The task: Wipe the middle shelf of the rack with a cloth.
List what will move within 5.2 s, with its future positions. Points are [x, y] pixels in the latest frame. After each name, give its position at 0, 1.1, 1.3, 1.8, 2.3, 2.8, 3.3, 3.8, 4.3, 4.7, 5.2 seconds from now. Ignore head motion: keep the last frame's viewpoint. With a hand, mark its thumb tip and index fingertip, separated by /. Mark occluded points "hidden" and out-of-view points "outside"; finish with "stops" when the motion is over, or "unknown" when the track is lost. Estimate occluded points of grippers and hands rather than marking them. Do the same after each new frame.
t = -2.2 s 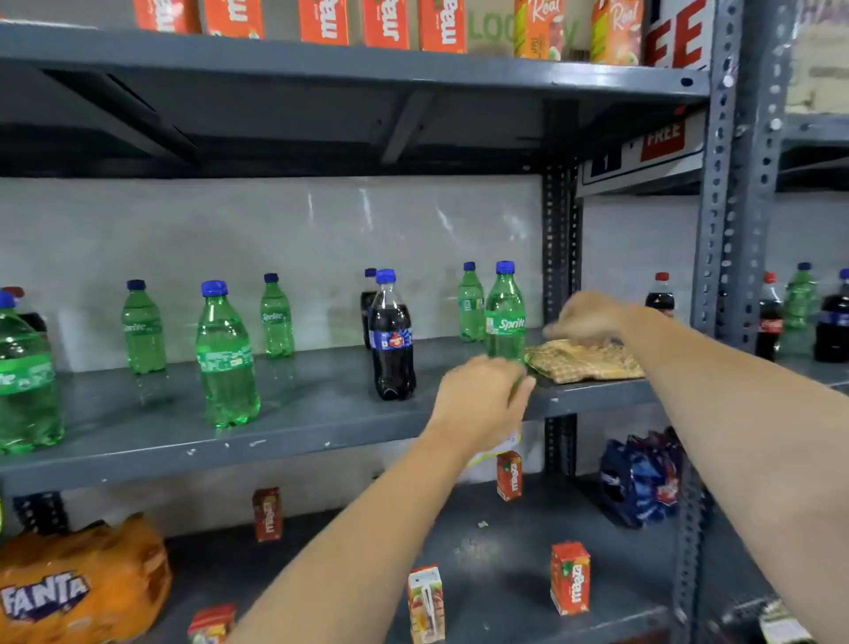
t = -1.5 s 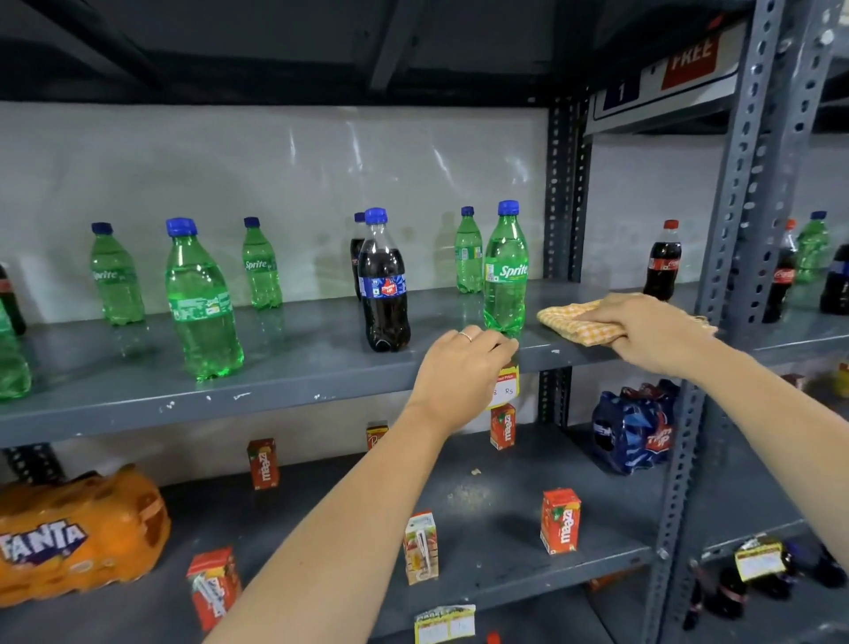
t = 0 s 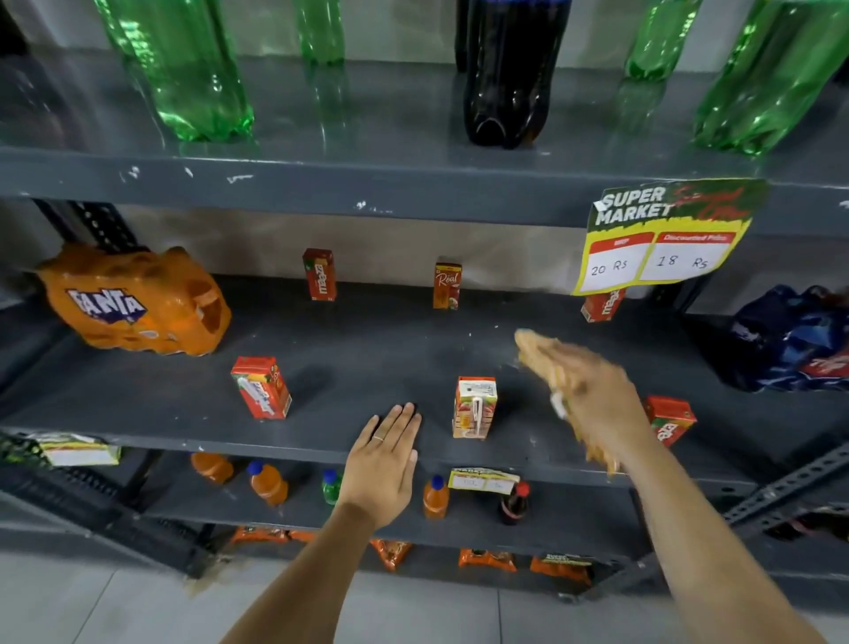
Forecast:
yellow checked cloth: [557, 385] [556, 371] [562, 423] [390, 430] [365, 399] [368, 324] [314, 460] [348, 376] [139, 422] [176, 374] [131, 342]
left hand: [411, 449]/[411, 416] [415, 450]/[413, 410] [414, 450]/[413, 413] [344, 453]/[346, 418] [293, 470]/[304, 427] [242, 473]/[259, 433] [249, 487]/[256, 436] [226, 474]/[229, 428] [148, 464]/[153, 411] [81, 440]/[86, 391] [78, 435]/[77, 387]
right hand: [565, 388]/[534, 339] [536, 392]/[509, 364] [556, 456]/[530, 418] [417, 433]/[383, 404] [351, 429]/[333, 394] [366, 342]/[351, 322] [305, 482]/[287, 467] [318, 385]/[324, 383] [170, 421]/[131, 398] [169, 379]/[182, 375] [137, 351]/[144, 347]

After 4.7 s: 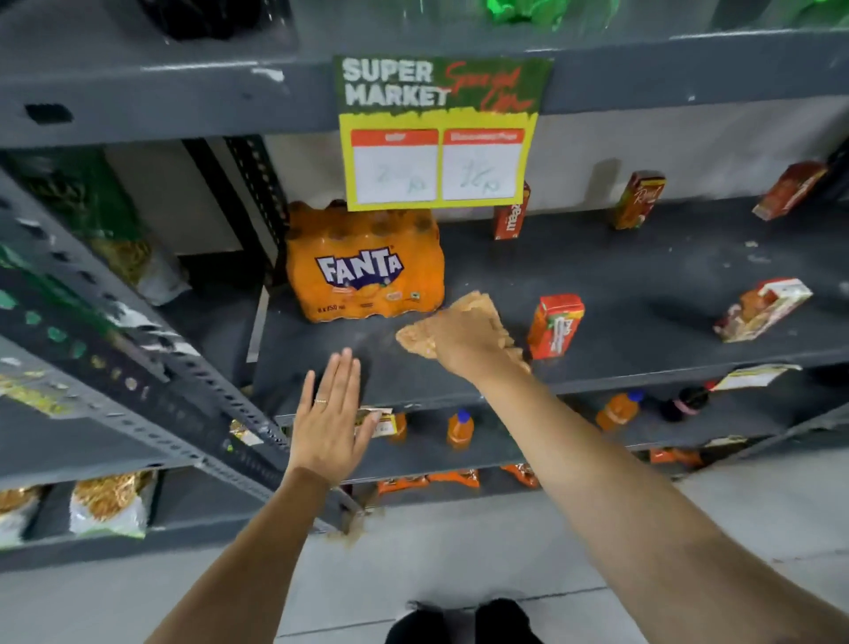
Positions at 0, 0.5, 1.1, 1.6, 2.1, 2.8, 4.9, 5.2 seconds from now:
yellow checked cloth: [458, 328] [416, 302] [390, 344] [438, 358] [243, 334] [323, 343] [484, 258] [492, 282]
left hand: [373, 411]/[349, 364] [375, 406]/[340, 361] [374, 407]/[326, 363] [367, 412]/[330, 367] [355, 442]/[334, 395] [356, 476]/[331, 406] [366, 366]/[330, 327] [367, 364]/[331, 327]
right hand: [450, 334]/[445, 330] [424, 310]/[413, 307] [417, 334]/[409, 336] [452, 372]/[417, 375] [253, 366]/[235, 374] [342, 326]/[309, 335] [431, 243]/[441, 232] [463, 287]/[462, 286]

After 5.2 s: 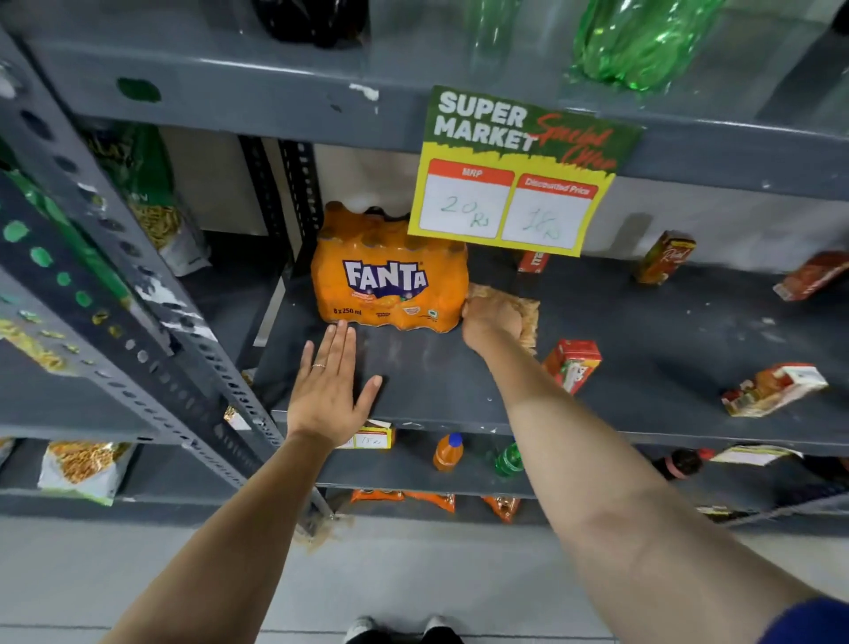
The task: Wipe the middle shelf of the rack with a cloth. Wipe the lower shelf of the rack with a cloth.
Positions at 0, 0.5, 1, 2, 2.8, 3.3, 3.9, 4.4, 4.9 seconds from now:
yellow checked cloth: [511, 313] [454, 426] [501, 308] [451, 420] [658, 260] [518, 244] [466, 260] [507, 301] [513, 288]
left hand: [374, 374]/[344, 330] [375, 375]/[348, 330] [376, 373]/[348, 329] [363, 379]/[353, 343] [472, 373]/[471, 336] [481, 373]/[471, 345] stops
right hand: [481, 314]/[481, 312] [454, 436]/[433, 429] [478, 310]/[475, 311] [486, 425]/[441, 412] [682, 265]/[656, 249] [500, 228]/[493, 225] [458, 267]/[445, 269] [518, 312]/[499, 314] [540, 286]/[510, 291]

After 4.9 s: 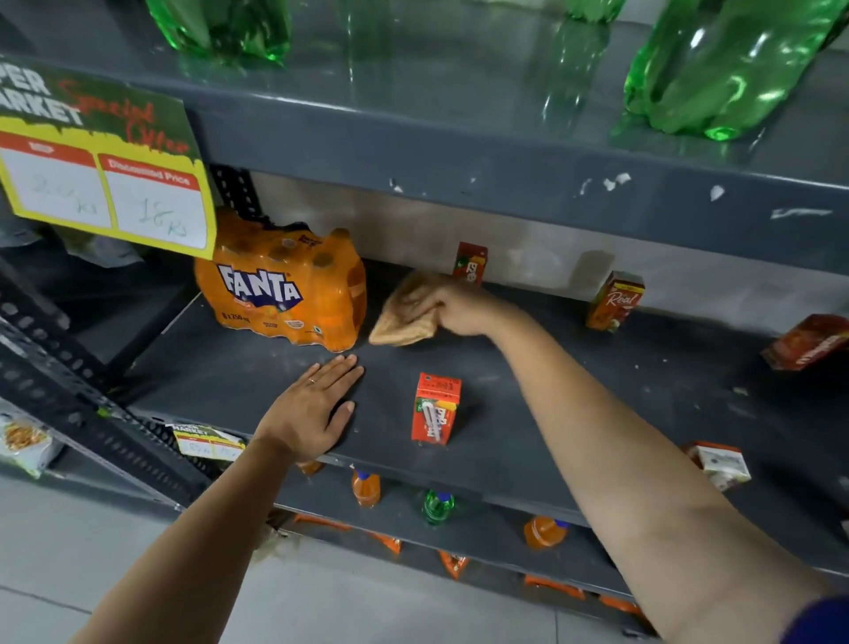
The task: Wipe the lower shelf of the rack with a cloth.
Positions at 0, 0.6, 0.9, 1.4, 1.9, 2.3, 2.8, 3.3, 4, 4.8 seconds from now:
yellow checked cloth: [406, 313] [506, 384] [481, 351] [539, 321] [530, 341] [553, 368] [516, 499] [536, 449] [549, 498] [498, 439]
right hand: [435, 315]/[404, 317] [529, 392]/[490, 400] [484, 369]/[454, 345] [528, 315]/[521, 301] [520, 355]/[511, 352] [561, 363]/[543, 347] [510, 522]/[479, 495] [533, 478]/[511, 450] [568, 524]/[534, 490] [538, 478]/[535, 454]

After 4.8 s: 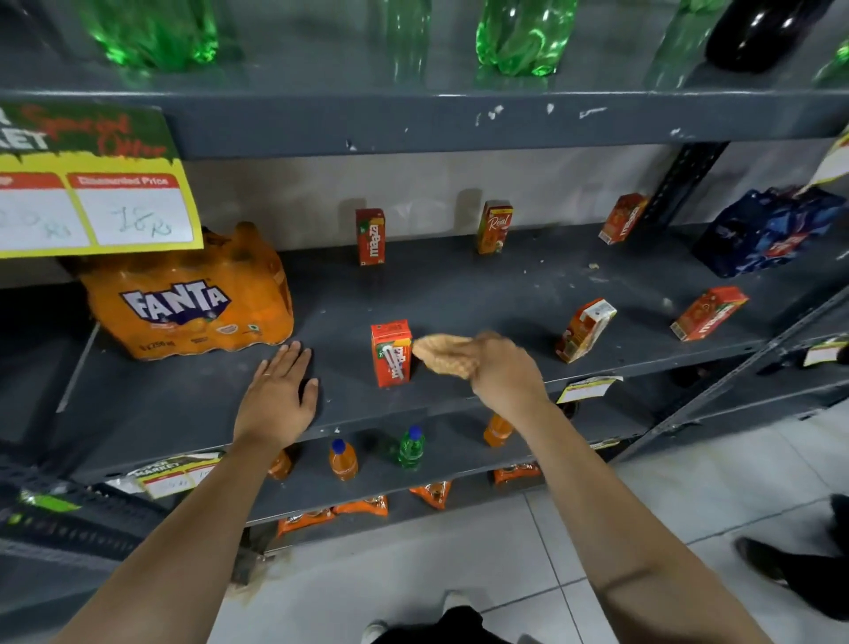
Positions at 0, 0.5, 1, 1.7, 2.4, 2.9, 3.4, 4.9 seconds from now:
yellow checked cloth: [448, 355] [496, 350] [714, 299] [521, 265] [544, 260] [543, 240] [542, 223] [546, 259]
left hand: [311, 376]/[303, 345] [357, 411]/[365, 393] [595, 353]/[574, 338] [530, 340]/[489, 320] [521, 344]/[487, 322] stops
right hand: [488, 368]/[479, 355] [531, 357]/[498, 339] [731, 297]/[710, 271] [541, 261]/[519, 260] [556, 250]/[537, 255] unknown

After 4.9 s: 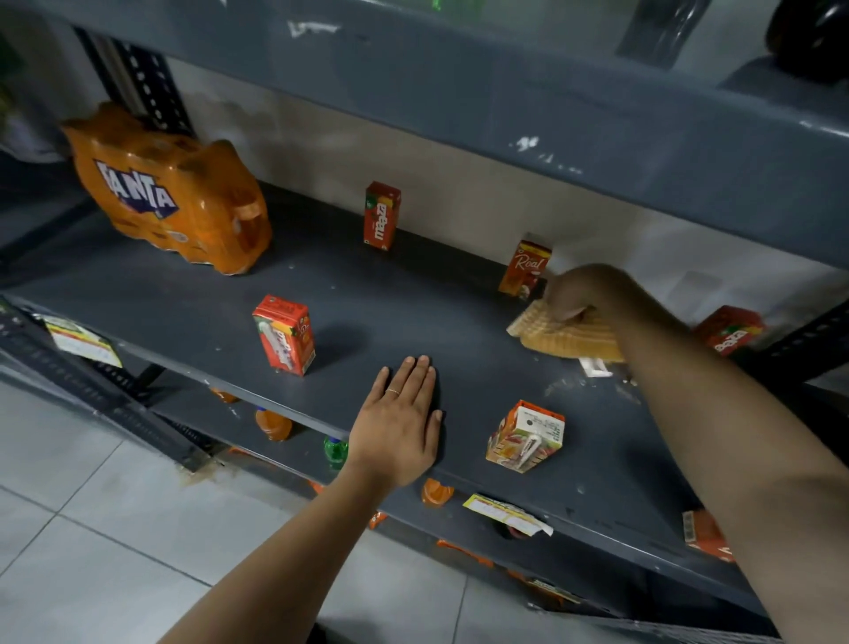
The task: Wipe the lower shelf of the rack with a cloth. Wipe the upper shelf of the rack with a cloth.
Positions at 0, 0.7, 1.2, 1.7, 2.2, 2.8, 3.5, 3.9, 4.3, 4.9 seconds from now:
yellow checked cloth: [564, 333] [611, 332] [567, 338] [597, 349] [629, 361] [601, 551] [595, 410] [597, 558] [589, 402] [608, 464]
right hand: [555, 309]/[553, 298] [595, 307]/[598, 310] [559, 358]/[540, 335] unknown

